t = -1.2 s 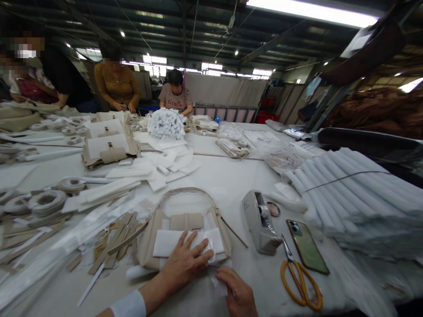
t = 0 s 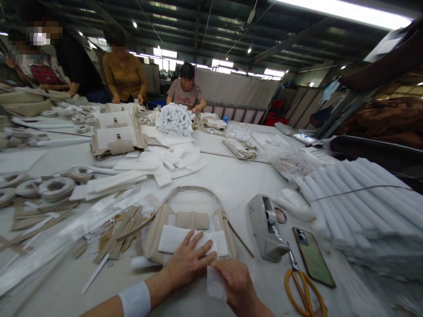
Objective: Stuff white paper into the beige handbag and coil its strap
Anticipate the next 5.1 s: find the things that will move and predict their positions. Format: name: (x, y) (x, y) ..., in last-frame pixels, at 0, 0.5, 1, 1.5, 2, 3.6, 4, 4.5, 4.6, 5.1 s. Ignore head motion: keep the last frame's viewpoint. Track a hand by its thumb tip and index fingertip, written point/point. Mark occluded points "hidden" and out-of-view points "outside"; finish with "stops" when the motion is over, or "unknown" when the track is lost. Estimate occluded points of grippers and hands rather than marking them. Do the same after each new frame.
clear plastic strip: (215, 281) (216, 247) (214, 238) (214, 236) (215, 240) (217, 243) stops
piece of clear tape: hidden hidden hidden hidden hidden (280, 237) (294, 250) (293, 272) (292, 273) (218, 222)
left hand: (204, 262)/(216, 255) (209, 267)/(214, 253) (215, 280)/(222, 250) (210, 262)/(216, 248) (210, 262)/(217, 249) (204, 263)/(212, 247) (202, 262)/(212, 249) (204, 261)/(212, 248) (206, 260)/(212, 246) (210, 262)/(213, 245)
right hand: (218, 269)/(210, 269) (214, 235)/(212, 240) (214, 233)/(216, 240) (212, 229)/(215, 231) (211, 233)/(208, 234) (282, 235)/(278, 244) (297, 254)/(292, 258) (290, 269)/(287, 284) (288, 268)/(286, 276) (223, 224)/(223, 228)

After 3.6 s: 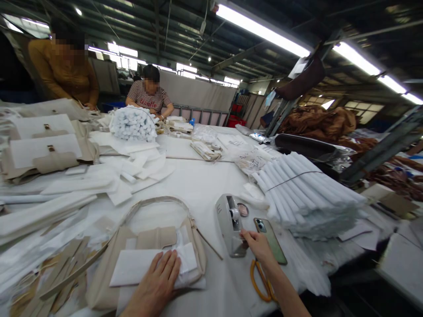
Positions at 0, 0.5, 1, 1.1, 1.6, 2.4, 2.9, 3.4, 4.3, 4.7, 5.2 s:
piece of clear tape: (241, 231) (252, 240) (253, 260) (252, 261) (182, 232) (177, 239) (179, 240) (180, 239) (178, 241) hidden hidden
left hand: (172, 281)/(179, 260) (169, 280)/(180, 261) (171, 278)/(179, 260) (173, 277)/(179, 259) (177, 277)/(179, 257) (175, 271)/(178, 255) (175, 267)/(177, 253) (175, 267)/(178, 253) (176, 269)/(178, 254) stops
right hand: (242, 228)/(240, 237) (254, 244)/(251, 248) (250, 258)/(249, 272) (248, 259)/(248, 266) (186, 233)/(187, 238) (180, 235)/(178, 233) (179, 237)/(178, 230) (180, 233)/(177, 223) (175, 244)/(172, 223) (179, 240)/(173, 222) (180, 244)/(176, 227)

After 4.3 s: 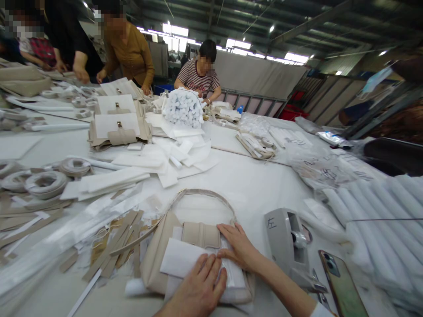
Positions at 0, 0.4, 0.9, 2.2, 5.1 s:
left hand: (222, 288)/(225, 270) (222, 289)/(225, 270) (222, 290)/(225, 270) (186, 297)/(189, 256) (103, 209)/(98, 211)
right hand: (219, 253)/(217, 227) (225, 251)/(218, 227) (225, 255)/(220, 234) (189, 263)/(187, 238) unknown

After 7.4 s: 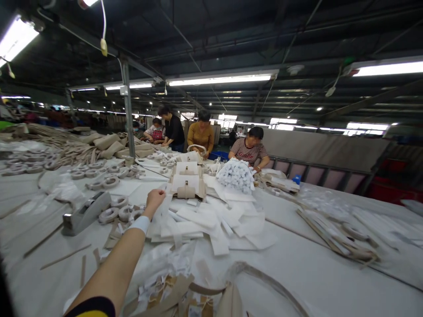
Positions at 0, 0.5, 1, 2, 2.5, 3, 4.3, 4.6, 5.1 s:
clear plastic strip: (162, 210) (160, 210) (174, 253) hidden hidden (254, 309) (254, 309) (248, 309) (248, 295)
left hand: (165, 192)/(163, 194) (162, 191)/(160, 194) (186, 235)/(185, 237) unknown

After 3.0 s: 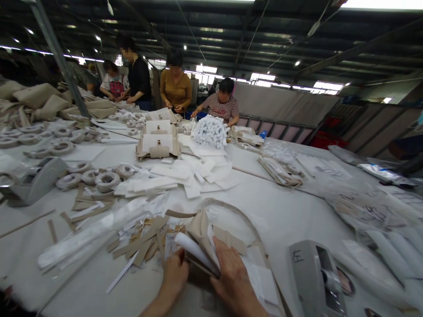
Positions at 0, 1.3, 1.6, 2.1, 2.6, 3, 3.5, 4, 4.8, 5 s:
beige handbag: (219, 251) (225, 269) stops
white foam pad: (239, 269) (232, 279) stops
clear plastic strip: (215, 217) (215, 217) (212, 223) (214, 216) (203, 203) (209, 220) (207, 236) (201, 290) outside outside
right hand: (223, 276)/(214, 238) (213, 282)/(202, 264) (214, 284)/(203, 265) (213, 284)/(203, 265) (213, 283)/(203, 265) (213, 283)/(202, 265) (213, 283)/(202, 264) (215, 284)/(201, 264) (214, 283)/(201, 264) (208, 282)/(201, 264)

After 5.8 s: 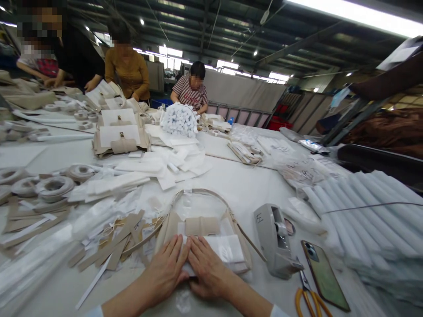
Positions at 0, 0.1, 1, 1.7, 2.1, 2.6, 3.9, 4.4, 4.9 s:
clear plastic strip: (184, 298) (184, 298) (184, 298) (175, 312) (177, 308) (184, 287) (183, 216) (185, 243) (183, 250)
right hand: (188, 280)/(183, 246) (189, 283)/(184, 248) (193, 256)/(190, 243) (180, 306)/(176, 300) (183, 308)/(179, 311) (182, 288)/(183, 297) (179, 203)/(179, 205) (186, 249)/(177, 240) (192, 255)/(181, 248)

